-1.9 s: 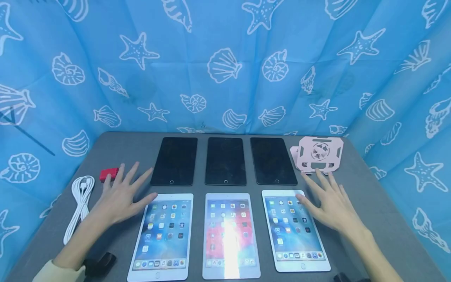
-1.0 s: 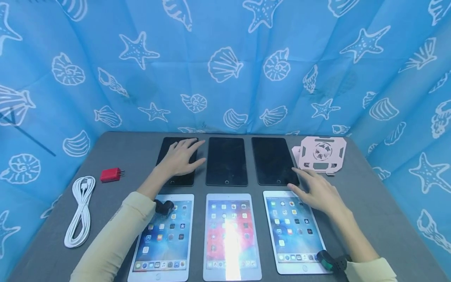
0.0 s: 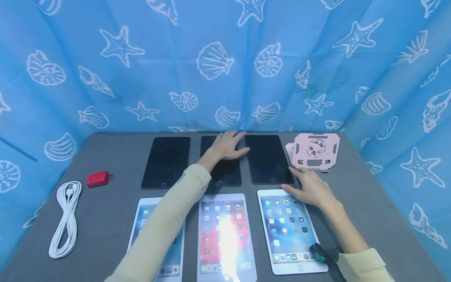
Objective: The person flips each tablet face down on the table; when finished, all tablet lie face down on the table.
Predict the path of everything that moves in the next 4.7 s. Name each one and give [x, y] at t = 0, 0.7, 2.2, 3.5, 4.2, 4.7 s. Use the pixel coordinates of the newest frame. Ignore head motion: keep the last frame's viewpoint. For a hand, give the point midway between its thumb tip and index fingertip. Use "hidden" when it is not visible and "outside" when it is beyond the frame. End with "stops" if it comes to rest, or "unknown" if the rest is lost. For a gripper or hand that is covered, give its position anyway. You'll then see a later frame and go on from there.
dark gray tablet: [268, 159] [268, 159] [269, 153] [259, 149] [252, 155] [259, 159]
left hand: [251, 140] [255, 143] [255, 152] [261, 125] [246, 133] [247, 144]
right hand: [291, 177] [292, 177] [291, 166] [266, 175] [265, 177] [275, 178]

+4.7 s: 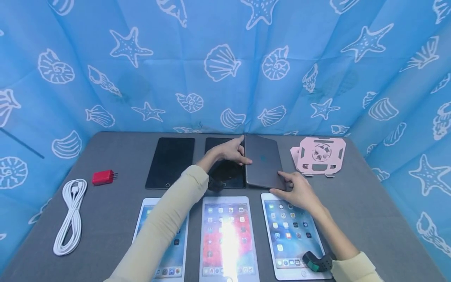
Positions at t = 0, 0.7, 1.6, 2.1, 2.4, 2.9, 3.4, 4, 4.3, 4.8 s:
left hand: [252, 147] [260, 154] [264, 161] [248, 148] [229, 141] [214, 144] [213, 148] stops
right hand: [279, 182] [289, 181] [292, 181] [285, 176] [270, 176] [250, 177] [243, 183] [247, 180] stops

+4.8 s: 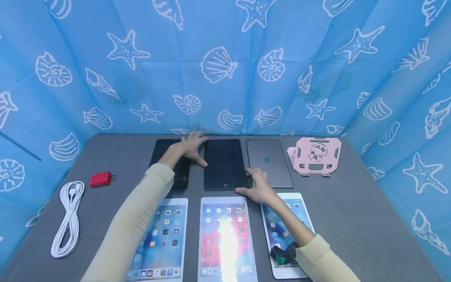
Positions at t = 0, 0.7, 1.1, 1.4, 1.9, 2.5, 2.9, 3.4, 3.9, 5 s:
dark gray tablet: [225, 164] [231, 158] [230, 152] [228, 153] [226, 153] [219, 154] [212, 156] [214, 160] [220, 164] [220, 165]
left hand: [213, 151] [221, 151] [230, 149] [236, 132] [234, 128] [223, 128] [212, 131] [206, 141] [210, 149] [210, 151]
right hand: [245, 179] [245, 166] [239, 163] [234, 163] [230, 169] [225, 180] [223, 182] [228, 181] [234, 180] [235, 179]

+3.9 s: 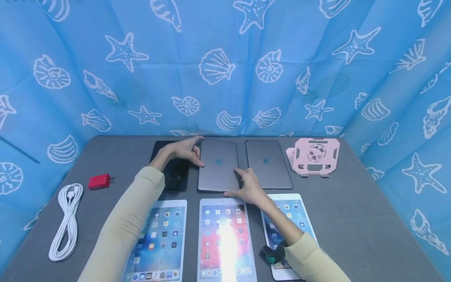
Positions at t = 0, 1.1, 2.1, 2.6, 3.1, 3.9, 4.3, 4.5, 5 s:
left hand: [209, 150] [209, 153] [194, 153] [167, 153] stops
right hand: [233, 181] [234, 180] [221, 179] [200, 180] [188, 183] stops

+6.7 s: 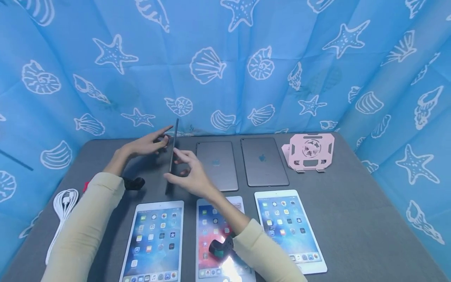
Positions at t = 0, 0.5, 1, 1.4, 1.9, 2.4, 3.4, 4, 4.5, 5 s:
dark gray tablet: [172, 155] [167, 154] [162, 154] [157, 157] [152, 159] [160, 163] [164, 167] stops
left hand: [178, 132] [176, 124] [168, 125] [160, 125] [149, 129] [154, 138] [158, 151] [160, 152] [161, 152] [192, 158]
right hand: [175, 161] [167, 164] [165, 173] [165, 178] [164, 183] [171, 185] [180, 183] [182, 182] [185, 184] [216, 198]

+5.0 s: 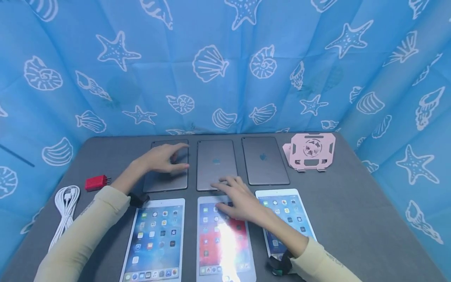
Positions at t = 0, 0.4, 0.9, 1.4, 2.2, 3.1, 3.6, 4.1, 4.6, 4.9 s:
white tablet with blue screen: [289, 230] [289, 230] [289, 230] [289, 230] [289, 230] [294, 227] [301, 226] [293, 226] [280, 228] [275, 226]
left hand: [193, 157] [230, 182] [263, 202] [268, 208] [268, 201] [270, 203] [278, 202] [282, 191] [282, 183] [276, 187]
right hand: [217, 196] [247, 208] [289, 226] [316, 250] [319, 248] [322, 247] [327, 247] [312, 246] [291, 249] [284, 249]

